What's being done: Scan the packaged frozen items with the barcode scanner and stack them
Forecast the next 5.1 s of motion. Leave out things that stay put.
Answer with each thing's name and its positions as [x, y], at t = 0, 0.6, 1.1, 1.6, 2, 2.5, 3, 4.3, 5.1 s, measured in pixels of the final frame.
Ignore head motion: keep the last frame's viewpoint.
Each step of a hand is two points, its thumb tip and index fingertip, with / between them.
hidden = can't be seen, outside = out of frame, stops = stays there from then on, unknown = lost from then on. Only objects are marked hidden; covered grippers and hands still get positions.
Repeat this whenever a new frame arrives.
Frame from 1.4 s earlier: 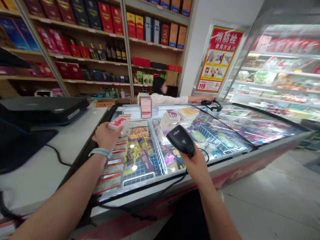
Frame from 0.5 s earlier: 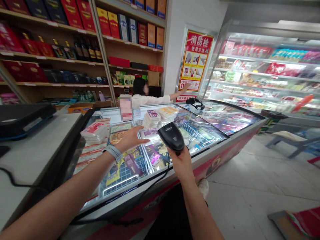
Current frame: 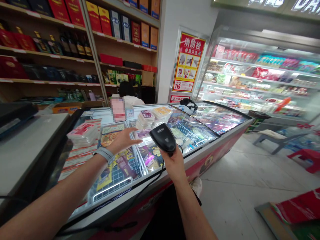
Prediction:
black barcode scanner: [163, 138] [152, 141] [138, 144] [137, 144] [137, 145] [138, 145] [143, 143] [161, 138] [139, 144]
clear pack with purple label: [143, 134] [116, 129] [113, 130] [113, 131] [113, 131] [97, 130] [81, 128] [78, 127] [78, 127]
clear pack with red label: hidden [145, 134] [145, 134] [145, 134] [145, 134] [145, 134] hidden [128, 135] [111, 129]
left hand: [142, 140]/[138, 130] [113, 138]/[106, 125] [111, 139]/[102, 127] stops
right hand: [160, 148]/[162, 142] [153, 151]/[153, 145] [143, 154]/[141, 149] [143, 154]/[141, 149] [143, 154]/[141, 149] [143, 154]/[142, 149] [145, 153]/[145, 147] [157, 147]/[160, 139] [143, 155]/[142, 149]

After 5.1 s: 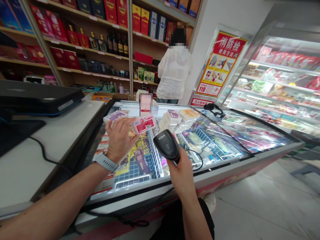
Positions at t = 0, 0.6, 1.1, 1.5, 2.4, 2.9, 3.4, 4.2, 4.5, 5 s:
black barcode scanner: [166, 145] [165, 146] [165, 146] [166, 146] [171, 146] [196, 146] [199, 148] [178, 147] [168, 149] [167, 150]
clear pack with red label: [145, 124] [145, 125] [146, 125] [145, 124] [113, 115] stops
clear pack with red label: [173, 138] [173, 138] [173, 138] [173, 138] [173, 138] [173, 138] [171, 137] [145, 128] [144, 128] [147, 128]
left hand: [137, 132]/[136, 119] [139, 133]/[137, 120] [140, 133]/[137, 120] [139, 132]/[137, 120] [119, 120]/[100, 111] [156, 141]/[151, 127] [164, 142]/[162, 132] [139, 136]/[136, 125] [137, 135]/[135, 123] [137, 137]/[137, 124]
right hand: [170, 157]/[170, 150] [170, 159]/[169, 152] [169, 158]/[169, 152] [169, 158]/[169, 152] [173, 158]/[174, 149] [194, 157]/[197, 148] [197, 160]/[199, 151] [179, 160]/[180, 152] [171, 162]/[172, 154] [171, 162]/[170, 152]

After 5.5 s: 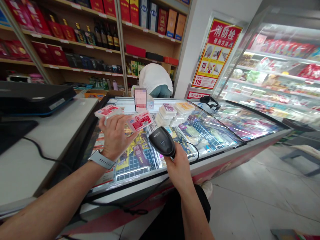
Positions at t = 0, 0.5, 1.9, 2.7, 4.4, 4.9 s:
black barcode scanner: [162, 141] [163, 143] [200, 140] [167, 141] [166, 142] [172, 141]
clear pack with red label: [141, 121] [101, 102] [109, 108] [109, 108] [109, 108] hidden
clear pack with blue label: hidden [168, 130] hidden [142, 118] [100, 101] [102, 103]
left hand: [134, 130]/[131, 118] [106, 111]/[89, 104] unknown
right hand: [167, 154]/[166, 145] [167, 154]/[166, 147] [195, 149]/[197, 142] [173, 154]/[171, 144] [172, 156]/[170, 146] [177, 154]/[175, 145]

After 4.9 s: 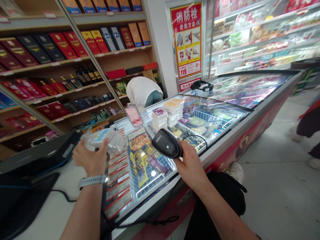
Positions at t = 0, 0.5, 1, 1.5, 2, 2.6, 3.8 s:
black barcode scanner: [166, 143] [197, 130] [204, 129] [185, 137] [160, 148] [160, 149] [162, 148]
clear pack with purple label: hidden [166, 136] [165, 138] [141, 139] [136, 138] [135, 139] [91, 134]
right hand: [176, 153]/[172, 146] [194, 142]/[195, 132] [199, 140]/[199, 133] [184, 148]/[185, 139] [170, 158]/[166, 152] [170, 158]/[166, 154] [171, 157]/[167, 150]

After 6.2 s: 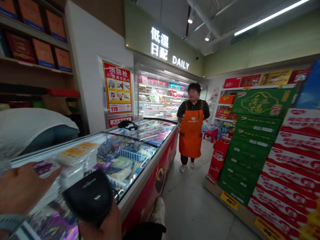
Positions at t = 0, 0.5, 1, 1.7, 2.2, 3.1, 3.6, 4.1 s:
black barcode scanner: [90, 197] [82, 199] [83, 198] outside outside outside [38, 234] [104, 186]
right hand: [73, 219]/[96, 186] [66, 223]/[90, 187] [71, 223]/[78, 203] outside outside outside outside/[43, 234] [88, 209]/[95, 193]

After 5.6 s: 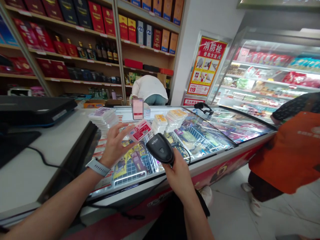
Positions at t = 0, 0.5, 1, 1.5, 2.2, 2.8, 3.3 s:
black barcode scanner: [161, 148] [158, 147] [158, 148] [173, 144] [196, 143] [194, 144] [184, 142]
clear pack with red label: [141, 131] [139, 131] [139, 131] [127, 131] [127, 131] [127, 131] hidden
clear pack with yellow label: [160, 118] [160, 118] [160, 118] [160, 118] [160, 118] [161, 119] [144, 123]
left hand: [136, 140]/[135, 126] [135, 141]/[132, 126] [135, 141]/[131, 126] [130, 136]/[122, 131] [157, 125]/[147, 121] [160, 120]/[158, 120] [142, 129]/[140, 132]
right hand: [165, 160]/[163, 154] [162, 159]/[162, 154] [163, 159]/[162, 154] [176, 156]/[176, 149] [198, 155]/[200, 147] [197, 156]/[199, 147] [186, 153]/[187, 145]

